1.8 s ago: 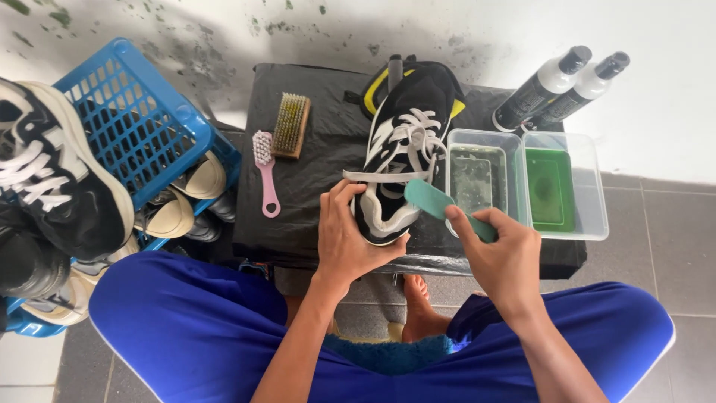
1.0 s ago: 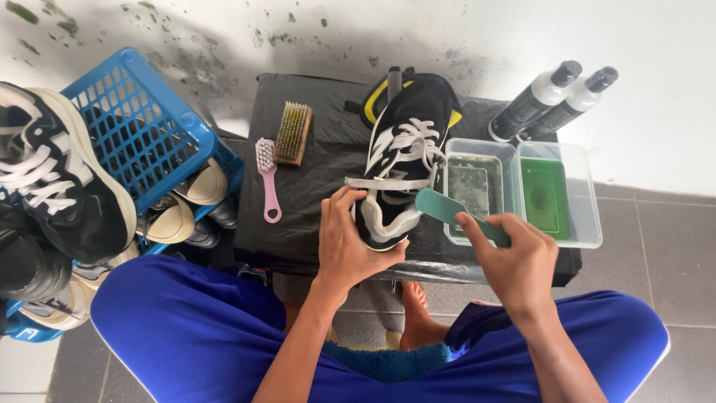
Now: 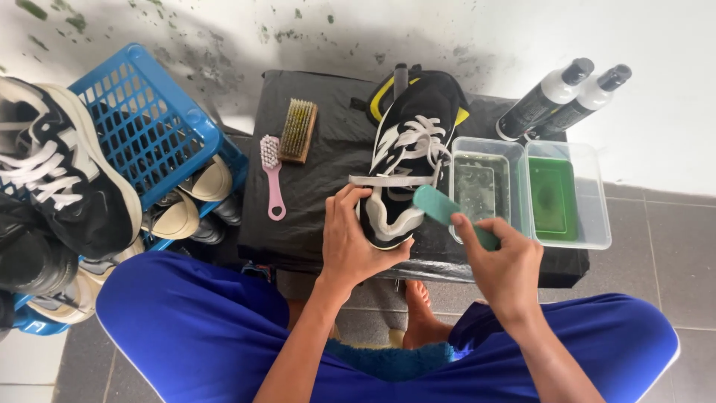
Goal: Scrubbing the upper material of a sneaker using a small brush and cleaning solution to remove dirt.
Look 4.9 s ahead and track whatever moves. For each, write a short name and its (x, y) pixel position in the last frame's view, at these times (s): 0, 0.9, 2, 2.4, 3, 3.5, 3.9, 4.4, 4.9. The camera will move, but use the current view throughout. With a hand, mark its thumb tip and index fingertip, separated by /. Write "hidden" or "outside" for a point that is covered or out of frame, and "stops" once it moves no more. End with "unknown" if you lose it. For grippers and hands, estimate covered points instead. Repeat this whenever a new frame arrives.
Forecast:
teal scrub brush: (453, 216) (465, 213) (449, 222) (454, 217) (460, 216) (458, 221) (454, 223) (437, 237) (453, 219)
right hand: (454, 217)/(469, 237) (470, 216)/(477, 246) (449, 224)/(459, 254) (457, 220)/(469, 246) (463, 221)/(471, 250) (460, 225)/(472, 250) (456, 228)/(470, 249) (440, 239)/(457, 261) (456, 223)/(470, 246)

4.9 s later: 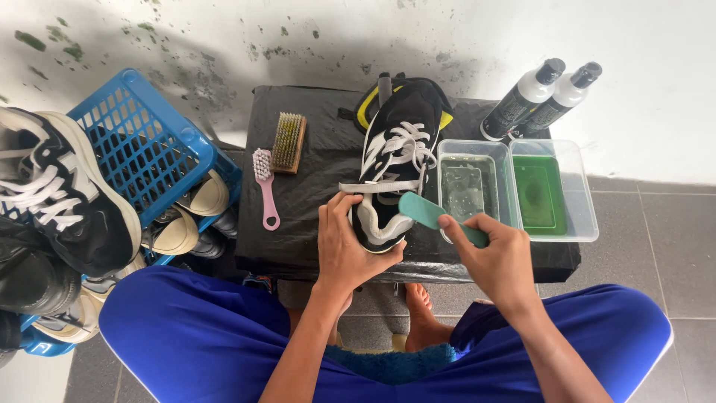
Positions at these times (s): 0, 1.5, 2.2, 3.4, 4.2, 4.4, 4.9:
black and white sneaker: (397, 160) (402, 167) (378, 239) (334, 229) (342, 223) stops
teal scrub brush: (441, 219) (521, 209) (512, 217) (488, 207) (442, 186) (417, 177) (423, 167)
left hand: (400, 239)/(361, 197) (382, 147)/(410, 142) (376, 226)/(326, 241) (392, 272)/(379, 245) (362, 216)/(327, 170) (362, 217)/(325, 170) (366, 221)/(327, 168)
right hand: (444, 222)/(458, 244) (529, 209)/(541, 230) (520, 217)/(537, 233) (489, 212)/(514, 224) (440, 188)/(462, 188) (419, 176)/(439, 172) (425, 167)/(447, 162)

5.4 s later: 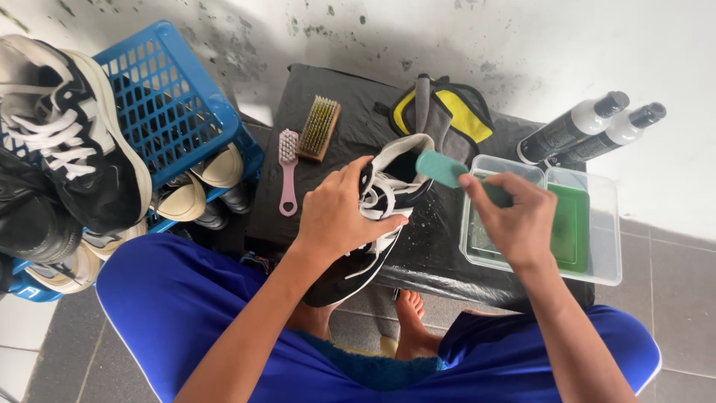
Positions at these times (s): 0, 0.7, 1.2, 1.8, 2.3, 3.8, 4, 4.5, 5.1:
teal scrub brush: (461, 177) (461, 183) (456, 198) (458, 186) (451, 205) (501, 171) (449, 212) (446, 203) (438, 209)
left hand: (398, 222)/(368, 161) (403, 218)/(393, 175) (397, 216)/(387, 205) (402, 214)/(401, 202) (401, 216)/(398, 199) (405, 221)/(398, 208) (405, 218)/(399, 204) (406, 219)/(396, 199) (404, 219)/(399, 206)
right hand: (462, 179)/(480, 189) (460, 185)/(474, 203) (463, 199)/(482, 219) (460, 187)/(481, 208) (455, 206)/(477, 242) (522, 175)/(507, 226) (455, 216)/(440, 266) (452, 215)/(433, 235) (447, 219)/(428, 244)

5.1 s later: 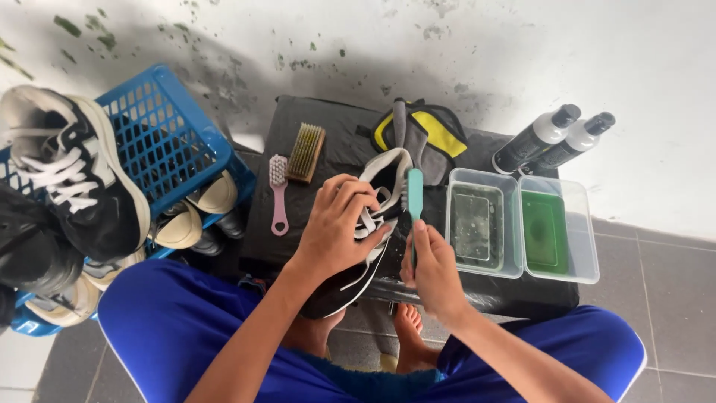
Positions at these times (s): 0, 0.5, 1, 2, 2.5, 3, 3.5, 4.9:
teal scrub brush: (415, 214) (416, 217) (413, 230) (437, 200) (437, 206) (441, 200) (430, 205) (425, 207)
right hand: (423, 222)/(408, 246) (424, 227)/(406, 248) (415, 240)/(404, 265) (445, 213)/(438, 236) (448, 213)/(449, 223) (452, 199)/(460, 212) (440, 208)/(445, 217) (433, 207)/(436, 228)

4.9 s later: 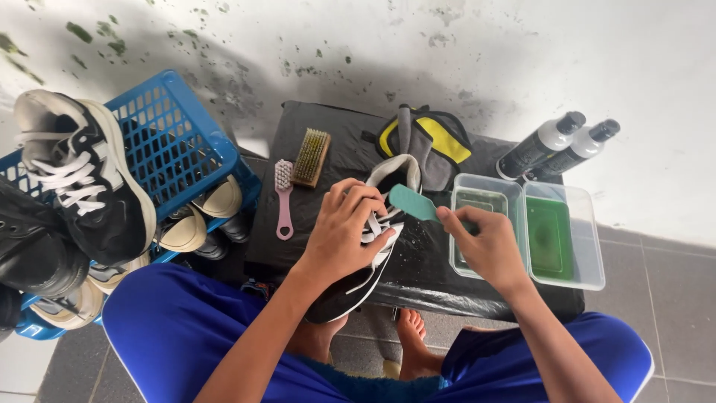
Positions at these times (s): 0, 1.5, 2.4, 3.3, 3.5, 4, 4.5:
teal scrub brush: (432, 210) (461, 215) (435, 212) (441, 193) (480, 178) (447, 184) (448, 183)
right hand: (441, 210)/(442, 232) (476, 216)/(479, 243) (443, 217)/(453, 241) (450, 192)/(453, 214) (490, 174)/(493, 200) (458, 181)/(458, 207) (457, 181)/(459, 204)

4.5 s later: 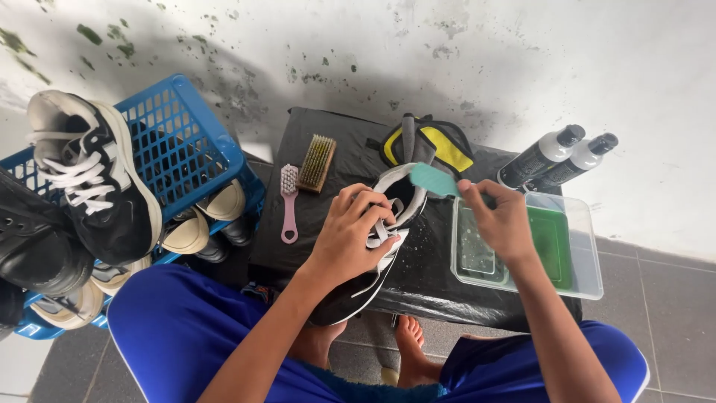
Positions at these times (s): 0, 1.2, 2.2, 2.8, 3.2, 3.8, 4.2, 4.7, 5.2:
teal scrub brush: (452, 185) (452, 180) (512, 228) (516, 204) (462, 185) (454, 183) (464, 174) (458, 178) (448, 184)
right hand: (461, 183)/(463, 205) (465, 177)/(466, 207) (520, 222)/(535, 242) (531, 201)/(528, 222) (471, 182)/(477, 204) (462, 176)/(470, 204) (474, 166)/(480, 194) (468, 170)/(472, 196) (455, 179)/(465, 199)

